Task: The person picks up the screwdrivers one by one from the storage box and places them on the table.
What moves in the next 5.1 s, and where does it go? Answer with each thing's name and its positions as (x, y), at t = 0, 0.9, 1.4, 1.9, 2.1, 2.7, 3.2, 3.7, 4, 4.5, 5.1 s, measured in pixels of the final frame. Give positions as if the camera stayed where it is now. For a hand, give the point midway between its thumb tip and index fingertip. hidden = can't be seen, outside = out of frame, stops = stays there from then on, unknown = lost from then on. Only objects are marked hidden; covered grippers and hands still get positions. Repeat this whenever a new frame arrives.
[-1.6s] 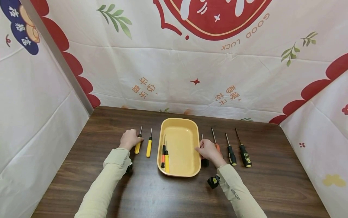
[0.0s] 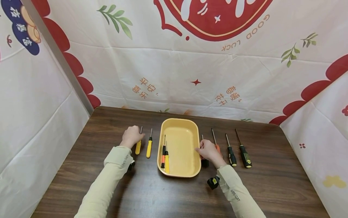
left hand: (147, 137) (164, 131) (175, 134) (179, 139) (178, 141) (175, 147) (176, 148) (176, 153) (177, 154) (177, 154) (179, 149)

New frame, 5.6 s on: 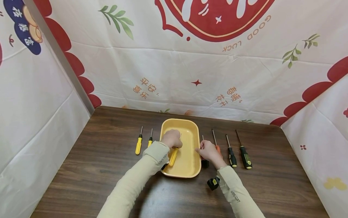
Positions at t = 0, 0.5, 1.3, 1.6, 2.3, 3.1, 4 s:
yellow-handled screwdriver: (175, 153) (176, 148) (173, 147) (168, 145) (156, 143) (139, 142) (130, 141)
left hand: (182, 144) (181, 140) (177, 137) (173, 136) (160, 134) (144, 134) (136, 133)

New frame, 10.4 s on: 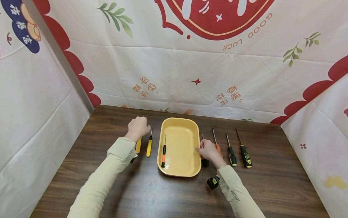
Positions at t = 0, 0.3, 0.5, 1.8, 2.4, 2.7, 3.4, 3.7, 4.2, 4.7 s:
slim black and orange screwdriver: (164, 153) (164, 153) (164, 153) (164, 153) hidden hidden hidden (169, 158) (169, 158) (171, 152)
left hand: (152, 128) (159, 128) (163, 129) (177, 142) (176, 145) (176, 145) (179, 141) (178, 140) (178, 144) (178, 146)

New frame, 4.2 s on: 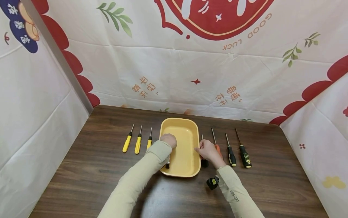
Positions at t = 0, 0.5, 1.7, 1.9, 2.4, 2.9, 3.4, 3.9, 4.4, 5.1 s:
slim black and orange screwdriver: (169, 158) (170, 153) (170, 151) (170, 151) (168, 148) (165, 143) (160, 139) (149, 134) (131, 132) (120, 135)
left hand: (178, 144) (178, 146) (177, 147) (177, 146) (176, 142) (171, 139) (167, 134) (156, 130) (139, 130) (127, 131)

